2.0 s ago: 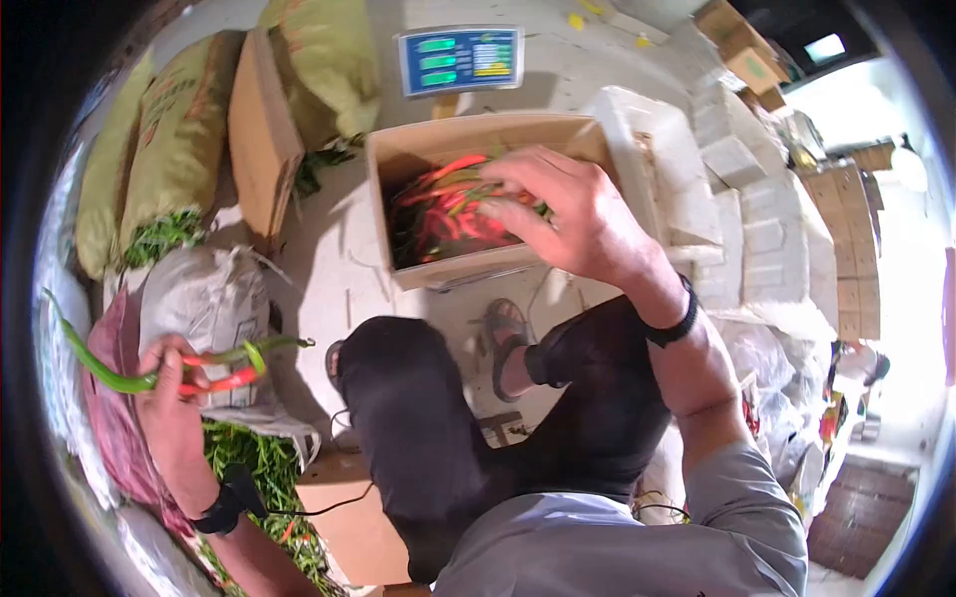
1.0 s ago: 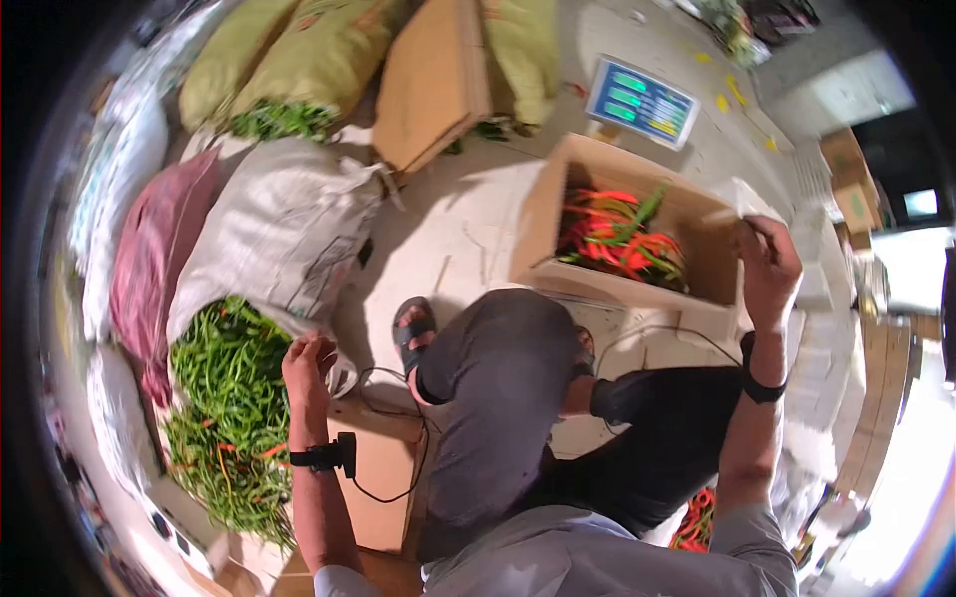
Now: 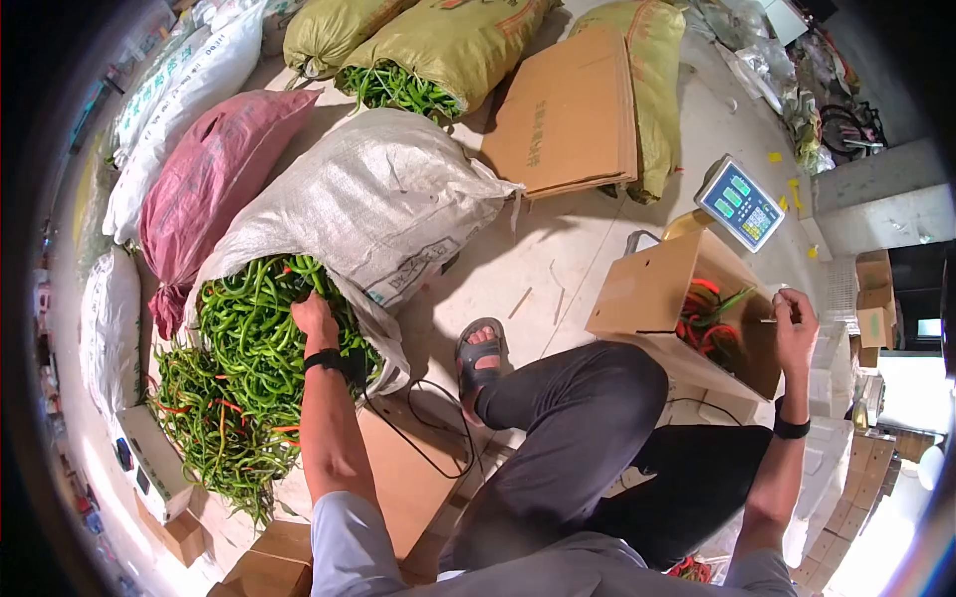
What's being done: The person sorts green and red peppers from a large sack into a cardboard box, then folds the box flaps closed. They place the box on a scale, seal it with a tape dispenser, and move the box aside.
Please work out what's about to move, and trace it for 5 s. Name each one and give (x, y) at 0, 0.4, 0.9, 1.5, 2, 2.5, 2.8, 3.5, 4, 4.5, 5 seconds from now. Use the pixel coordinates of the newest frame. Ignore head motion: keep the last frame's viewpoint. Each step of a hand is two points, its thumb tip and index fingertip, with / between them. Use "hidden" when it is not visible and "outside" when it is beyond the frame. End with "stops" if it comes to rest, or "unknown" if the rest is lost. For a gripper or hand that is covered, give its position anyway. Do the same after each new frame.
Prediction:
bunch of yellow-green and orange peppers: hidden hidden hidden (283, 287) (292, 299) (222, 251) (266, 235) (256, 247) (237, 284) (465, 160) (718, 321)
small metal knife: (768, 321) (768, 318) (767, 316) (772, 312) (767, 313) hidden hidden hidden hidden (808, 358) (786, 345)
left hand: (314, 287)/(312, 292) (308, 289)/(308, 293) (298, 285)/(297, 284) (299, 286)/(299, 288) (321, 309)/(325, 312) (271, 270)/(269, 266) (284, 274)/(283, 267) (286, 272)/(284, 272) (240, 313)/(243, 306) (502, 207)/(516, 200) (733, 294)/(731, 278)
right hand: (780, 300)/(779, 295) (783, 304)/(783, 299) (781, 312)/(781, 306) (783, 324)/(784, 314) (773, 324)/(774, 311) (765, 321)/(766, 309) (767, 322)/(769, 308) (762, 318)/(764, 303) (765, 320)/(765, 307) (796, 342)/(802, 329) (822, 365)/(826, 355)

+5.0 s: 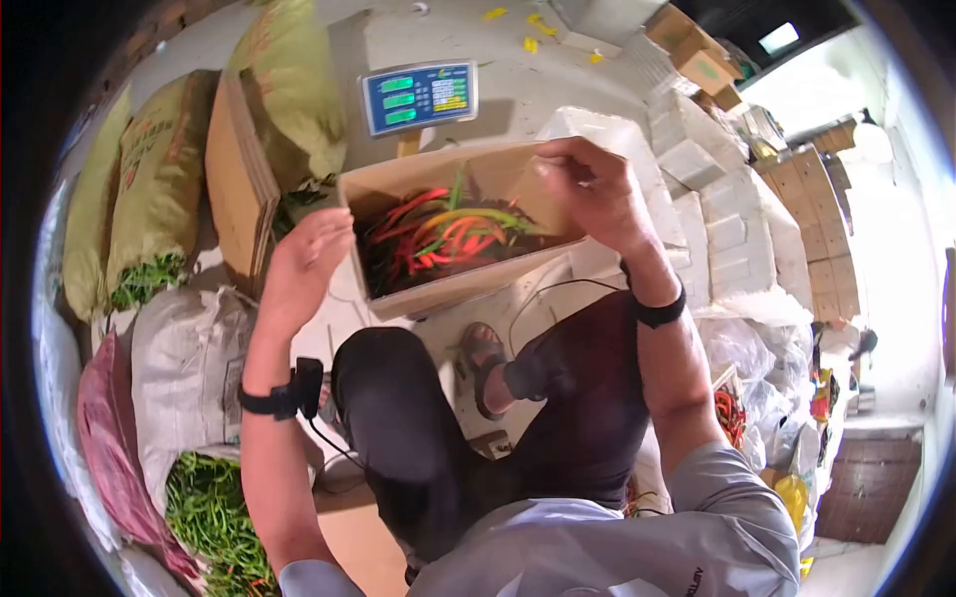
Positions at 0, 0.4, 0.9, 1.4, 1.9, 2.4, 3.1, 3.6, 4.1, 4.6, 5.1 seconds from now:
bunch of orange-red peppers: hidden (295, 566) (295, 566) (295, 566) (295, 566) (292, 562) (310, 578) (302, 579) outside outside outside
left hand: (345, 234)/(346, 214) (258, 513)/(259, 507) (277, 551)/(271, 550) (274, 535)/(278, 541) (311, 585)/(310, 582) (291, 558)/(288, 563) (315, 571)/(315, 571) (306, 574)/(305, 575) outside outside outside
right hand: (549, 172)/(547, 156) (490, 190)/(491, 175) (484, 184)/(488, 171) (460, 193)/(462, 187) (480, 204)/(487, 200) (473, 207)/(481, 204) (480, 218)/(489, 218) (508, 218)/(517, 222) (498, 224)/(503, 224) (516, 225)/(519, 223) (517, 224)/(519, 224)

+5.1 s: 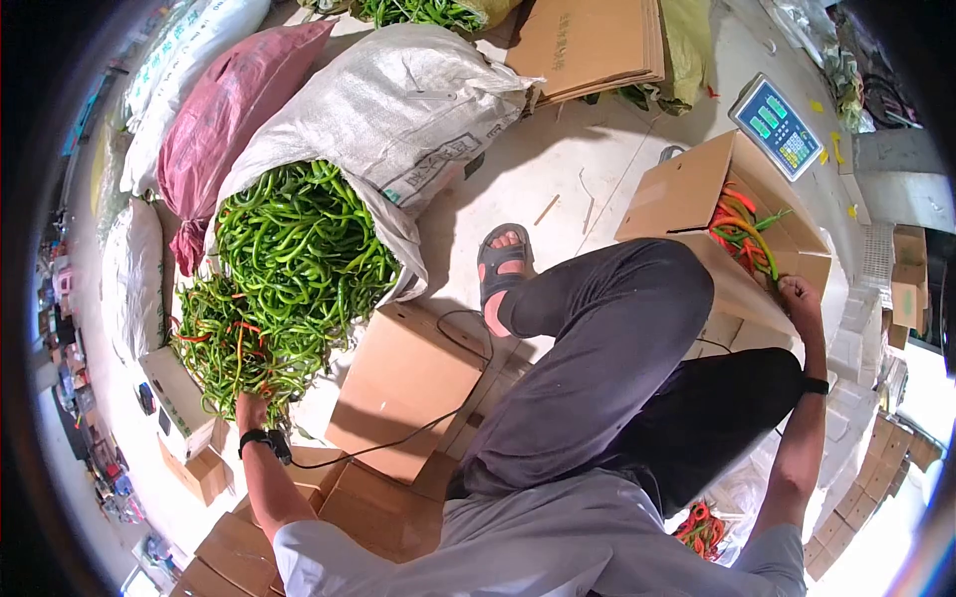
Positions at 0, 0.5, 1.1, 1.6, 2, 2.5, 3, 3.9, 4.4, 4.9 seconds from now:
bunch of orange-red peppers: (260, 394) (266, 338) (759, 157) (742, 217) (738, 216) hidden hidden hidden hidden hidden
white woven pepper sack: (391, 122) (391, 122) (391, 122) (391, 122) (391, 122) (381, 113) (374, 110) stops
left hand: (261, 397)/(262, 390) (266, 350)/(271, 338) (818, 203)/(816, 193) (761, 237)/(764, 213) (372, 222)/(363, 214) (370, 185)/(357, 189) (382, 171)/(379, 168) (371, 190)/(363, 179) (373, 191)/(372, 193) (369, 228)/(368, 225)
right hand: (783, 284)/(781, 285) (783, 283)/(781, 283) (810, 283)/(810, 285) (819, 286)/(822, 278) (800, 284)/(801, 283) (797, 285)/(799, 289) (800, 286)/(800, 288) (799, 287)/(799, 287) stops

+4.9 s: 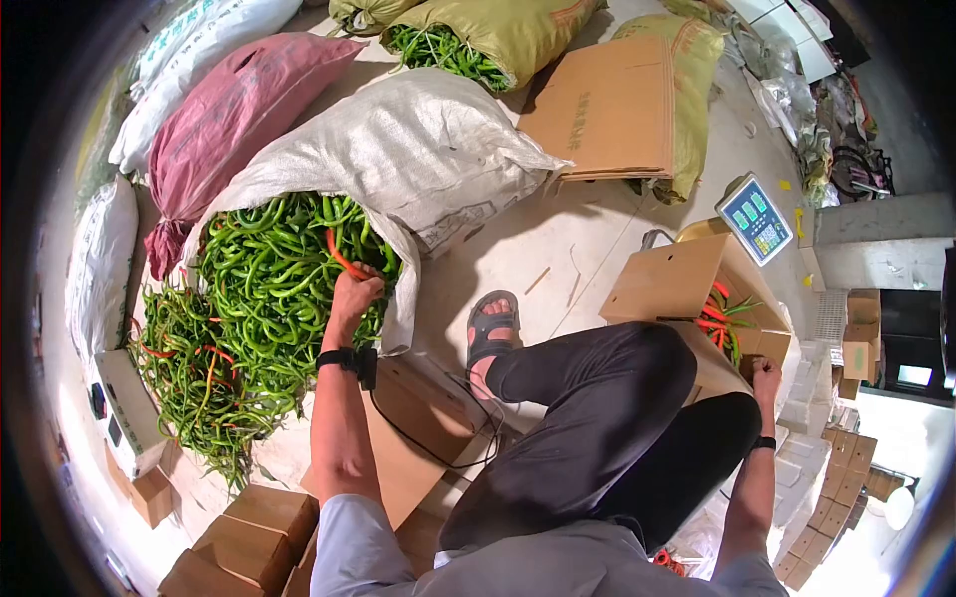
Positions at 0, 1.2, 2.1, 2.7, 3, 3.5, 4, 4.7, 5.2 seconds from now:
pair of orange and red peppers: (345, 260) (367, 229) (350, 240) (456, 214) (818, 257) (757, 341) hidden hidden hidden
small metal knife: hidden hidden hidden hidden hidden hidden hidden (496, 149) (494, 182)
left hand: (378, 280)/(378, 276) (395, 229)/(390, 229) (368, 257)/(372, 264) (475, 278)/(476, 254) (805, 290)/(793, 282) (754, 313)/(754, 300) (466, 186)/(462, 180) (471, 168)/(469, 170) (474, 187)/(471, 190)
right hand: (757, 359)/(757, 365) (759, 360)/(758, 360) (756, 360)/(757, 366) (755, 357)/(756, 358) (759, 360)/(760, 358) (767, 364)/(766, 361) (749, 310)/(747, 300) (506, 166)/(506, 163) (524, 187)/(527, 184)

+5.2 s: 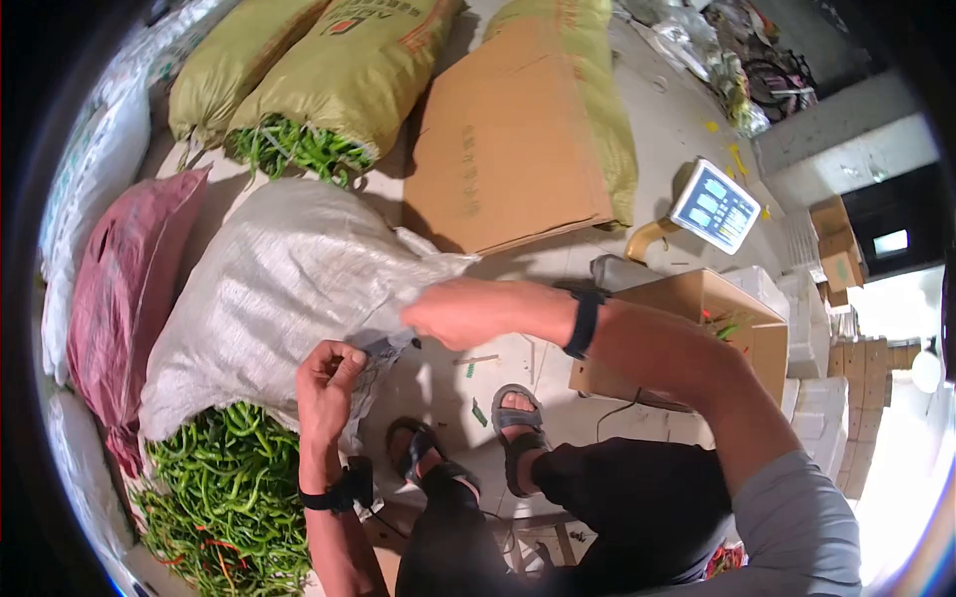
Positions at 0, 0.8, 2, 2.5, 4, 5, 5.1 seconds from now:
white woven pepper sack: (291, 298) (280, 306) (259, 304) (276, 295) (287, 300) (292, 283) (292, 283)
small metal knife: (381, 340) hidden hidden (354, 297) hidden hidden hidden
left hand: (361, 354)/(360, 359) (276, 417)/(280, 407) (402, 462)/(386, 446) (368, 333)/(375, 348) (450, 330)/(454, 326) (474, 321)/(462, 321) (469, 324)/(458, 323)
right hand: (420, 333)/(423, 322) (320, 380)/(299, 372) (355, 332)/(342, 329) (392, 296)/(387, 289) (442, 335)/(431, 313) (473, 268)/(465, 249) (474, 258)/(467, 239)

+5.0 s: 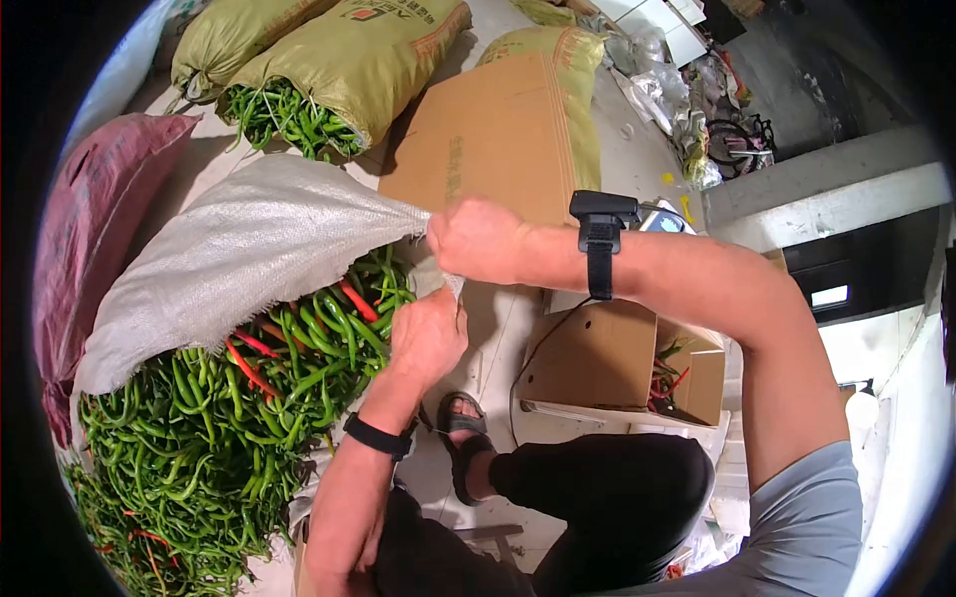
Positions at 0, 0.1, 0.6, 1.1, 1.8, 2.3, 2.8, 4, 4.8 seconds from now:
white woven pepper sack: (261, 254) (260, 254) (269, 253) (280, 261) (322, 253) (333, 234) (348, 216) (331, 242) (330, 230)
left hand: (457, 310)/(445, 308) (453, 311)/(441, 310) (460, 326)/(448, 326) (475, 341)/(473, 330) (433, 264)/(427, 236) (417, 263)/(430, 207) (373, 195)/(397, 177) (408, 160)/(411, 154) (405, 149)/(404, 143)
right hand: (465, 258)/(461, 240) (468, 249)/(464, 231) (478, 242)/(475, 225) (464, 260)/(461, 251) (497, 234)/(497, 220) (481, 226)/(479, 218) (457, 244)/(464, 231) (436, 228)/(431, 225) (450, 212)/(446, 203)

